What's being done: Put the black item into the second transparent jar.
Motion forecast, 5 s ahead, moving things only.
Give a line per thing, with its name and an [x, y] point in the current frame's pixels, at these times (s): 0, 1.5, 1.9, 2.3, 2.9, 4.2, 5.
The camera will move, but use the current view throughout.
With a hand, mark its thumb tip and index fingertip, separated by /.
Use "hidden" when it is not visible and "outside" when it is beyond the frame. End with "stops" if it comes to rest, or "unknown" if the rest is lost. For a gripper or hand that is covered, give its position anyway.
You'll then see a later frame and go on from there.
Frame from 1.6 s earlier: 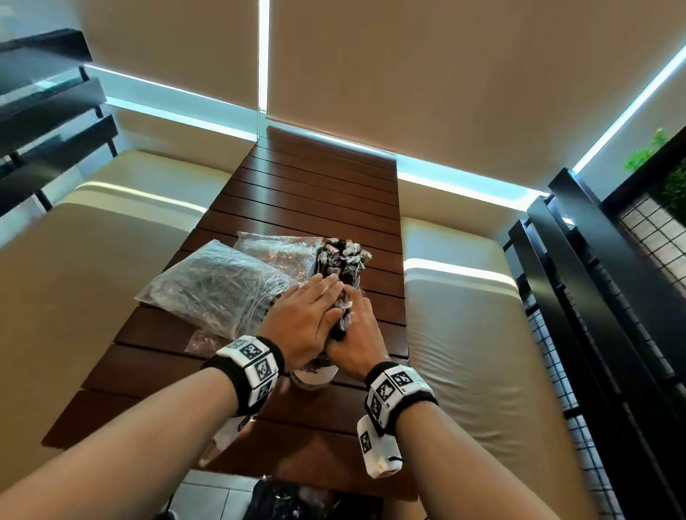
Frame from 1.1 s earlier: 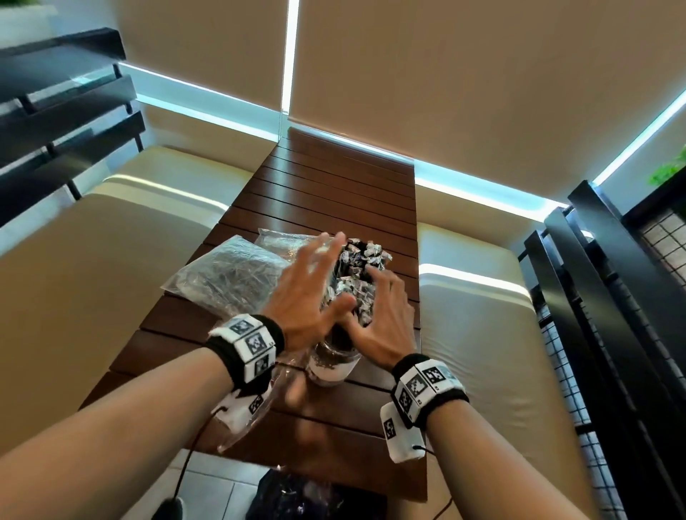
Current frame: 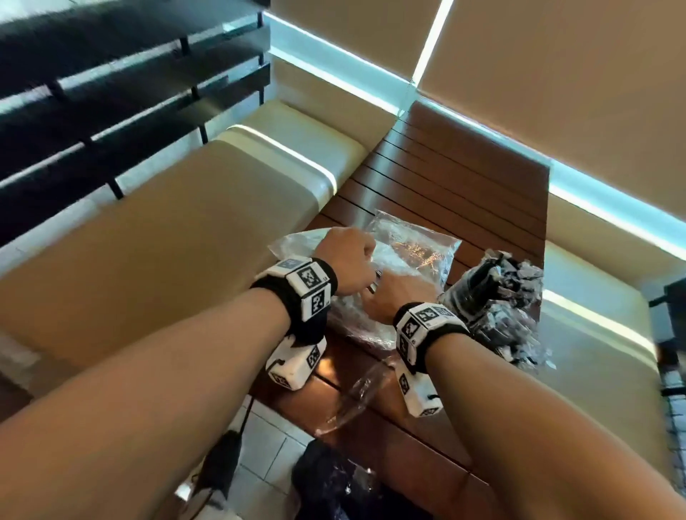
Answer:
clear plastic bag of black straws: [343, 281] [351, 280] [399, 293] [410, 294] [387, 270] stops
bunch of wrapped black straws: hidden [375, 278] [453, 273] [567, 253] [473, 174] [491, 244] [489, 311]
left hand: [356, 264]/[356, 263] [363, 259]/[352, 256] [400, 239]/[395, 242] [431, 264]/[425, 262] [526, 176]/[500, 186] [537, 240]/[513, 257] [529, 308]/[502, 315]
right hand: [361, 285]/[382, 292] [383, 281]/[389, 289] [488, 294]/[493, 308] [594, 290]/[623, 317] [471, 265]/[493, 217] [609, 250]/[591, 214] [470, 352]/[499, 324]

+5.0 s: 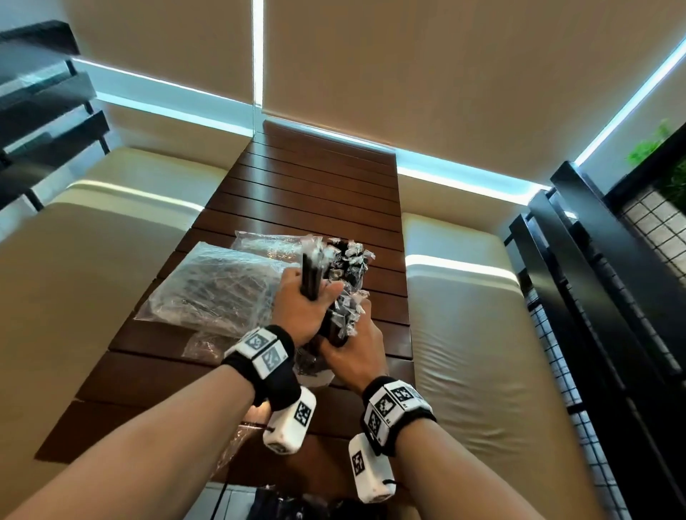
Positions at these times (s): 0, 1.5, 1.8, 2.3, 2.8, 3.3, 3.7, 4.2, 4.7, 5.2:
clear plastic bag of black straws: [214, 289] [214, 289] [206, 289] [181, 302] [150, 306] [173, 305] [197, 304] [233, 297] [190, 286] [190, 286]
bunch of wrapped black straws: hidden hidden hidden hidden hidden hidden [240, 271] [281, 265] [294, 186] [259, 168]
left hand: [343, 282]/[322, 295] [291, 283]/[260, 261] [253, 305]/[251, 298] [208, 286]/[189, 285] [175, 301]/[157, 299] [191, 278]/[163, 282] [215, 272]/[194, 277] [248, 255]/[231, 271] [272, 206]/[301, 250] [304, 157]/[285, 189]
right hand: [315, 336]/[337, 302] [324, 283]/[337, 254] [269, 289]/[268, 296] [228, 294]/[238, 297] [226, 325]/[218, 319] [230, 294]/[235, 293] [252, 280]/[261, 286] [285, 288]/[311, 288] [299, 225]/[314, 229] [274, 234]/[281, 233]

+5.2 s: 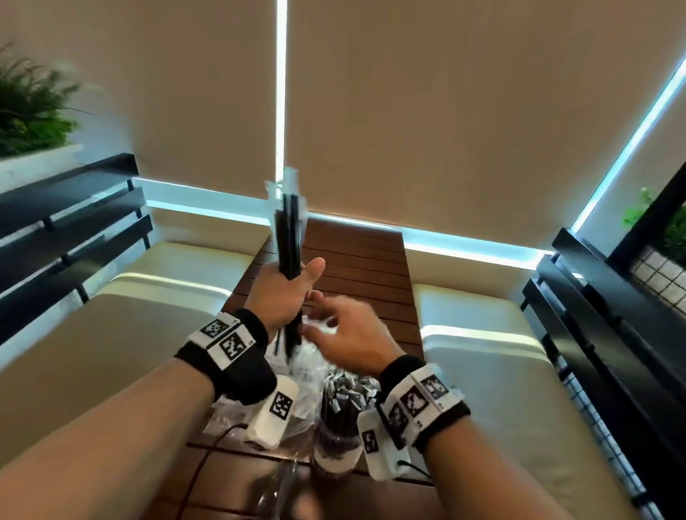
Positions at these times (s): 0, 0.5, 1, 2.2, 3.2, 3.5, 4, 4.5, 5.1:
clear plastic bag of black straws: [273, 386] [273, 386] [273, 386] [273, 386] [273, 386] [273, 386] [273, 386] [273, 386] [229, 360]
bunch of wrapped black straws: [289, 268] [317, 296] [291, 294] [332, 332] [351, 393] hidden hidden hidden hidden
left hand: [324, 257]/[309, 283] [350, 306]/[329, 298] [322, 285]/[301, 308] [361, 332]/[339, 346] [370, 355]/[370, 321] [367, 384]/[357, 334] [378, 401]/[361, 350] [305, 396]/[275, 372] [277, 366]/[277, 363]
right hand: [301, 320]/[306, 318] [325, 223]/[317, 264] [323, 336]/[347, 304] [326, 421]/[360, 383] [327, 414]/[357, 381] [333, 417]/[357, 386] [328, 425]/[359, 370] [295, 376]/[303, 356] [305, 396]/[317, 373]

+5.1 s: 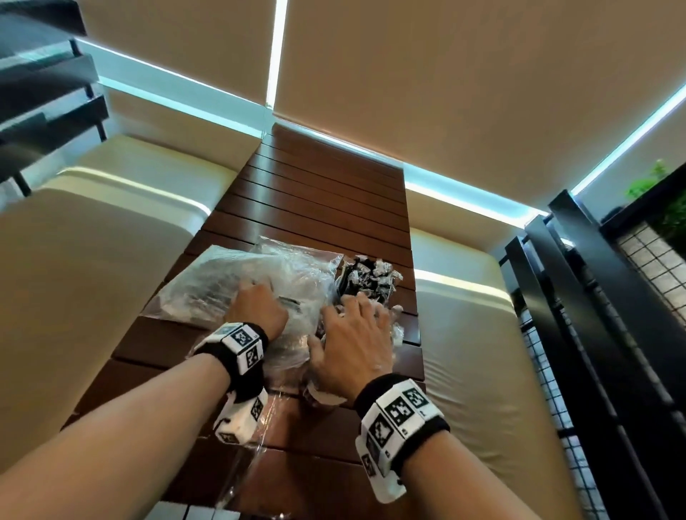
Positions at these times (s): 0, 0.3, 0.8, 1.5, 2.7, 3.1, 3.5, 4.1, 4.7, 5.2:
clear plastic bag of black straws: [236, 295] [253, 307] [210, 316] [204, 310] [250, 308] [256, 309] [240, 315] stops
bunch of wrapped black straws: hidden hidden hidden hidden [260, 268] [339, 238] [305, 178] [335, 197] [302, 245] [339, 269]
left hand: [275, 300]/[273, 296] [246, 277]/[251, 273] [203, 300]/[216, 294] [193, 290]/[200, 284] [231, 257]/[234, 256] [246, 289]/[245, 278] [335, 168]/[353, 205] [354, 204]/[330, 229] [336, 215]/[328, 247] [365, 251]/[364, 279]
right hand: [311, 337]/[324, 312] [285, 298]/[279, 291] [244, 324]/[253, 326] [232, 308]/[239, 313] [261, 269]/[294, 291] [350, 247]/[383, 272] [319, 227]/[328, 225] [414, 43]/[361, 68] [332, 356]/[371, 279] [334, 347]/[367, 309]

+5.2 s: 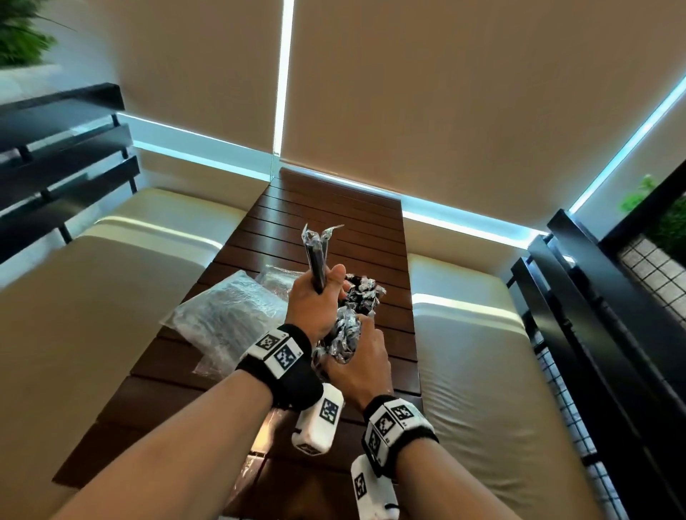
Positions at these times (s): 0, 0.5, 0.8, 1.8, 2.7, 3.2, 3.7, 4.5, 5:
clear plastic bag of black straws: [227, 319] [227, 319] [227, 319] [227, 319] [226, 309] [207, 315] [194, 320] [236, 321] [229, 304]
bunch of wrapped black straws: [318, 281] [325, 324] [328, 314] hidden hidden hidden hidden hidden hidden
bunch of wrapped black straws: hidden hidden hidden hidden hidden hidden [227, 364] [300, 301] [295, 224]
left hand: [340, 264]/[340, 288] [346, 313]/[347, 328] [355, 310]/[340, 284] [364, 340]/[347, 305] [240, 321]/[241, 321] [226, 329]/[225, 326] [203, 331]/[196, 329] [234, 294]/[237, 292] [320, 223]/[322, 230]
right hand: [320, 353]/[350, 319] [326, 360]/[344, 321] [321, 355]/[347, 320] [334, 365]/[358, 321] [275, 365]/[272, 364] [234, 360]/[249, 366] [233, 372]/[238, 374] [324, 322]/[329, 327] [314, 281]/[318, 272]

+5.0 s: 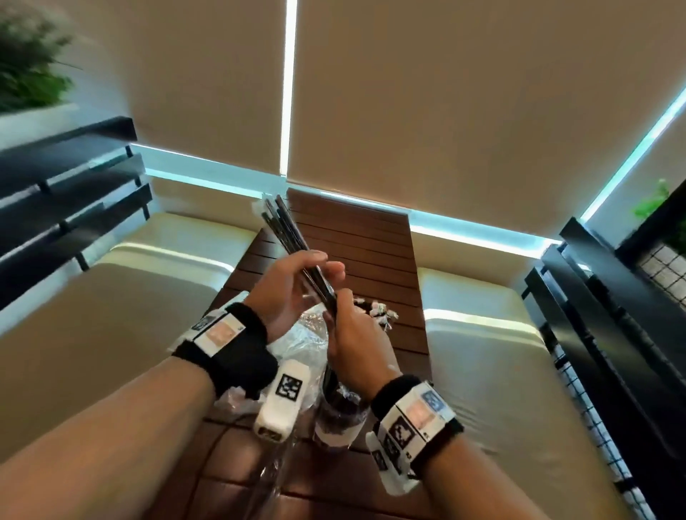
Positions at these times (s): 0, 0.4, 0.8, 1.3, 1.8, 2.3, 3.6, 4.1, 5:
clear plastic bag of black straws: [284, 354] [284, 354] [284, 354] [284, 354] [284, 354] [284, 354] [242, 341] [201, 348] [234, 350]
bunch of wrapped black straws: [302, 257] [297, 248] [316, 279] [305, 305] [322, 343] hidden hidden hidden hidden
left hand: [328, 256]/[329, 262] [335, 230]/[314, 259] [329, 282]/[331, 292] [336, 274]/[323, 296] [351, 324]/[340, 352] [380, 344]/[377, 294] [254, 350]/[254, 358] [228, 350]/[247, 336] [227, 310]/[238, 299]
right hand: [323, 314]/[327, 304] [328, 247]/[333, 248] [311, 213]/[295, 214] [317, 408]/[355, 340] [330, 395]/[358, 347] [334, 396]/[360, 353] [282, 388]/[279, 390] [228, 385]/[243, 373] [291, 350]/[292, 353]

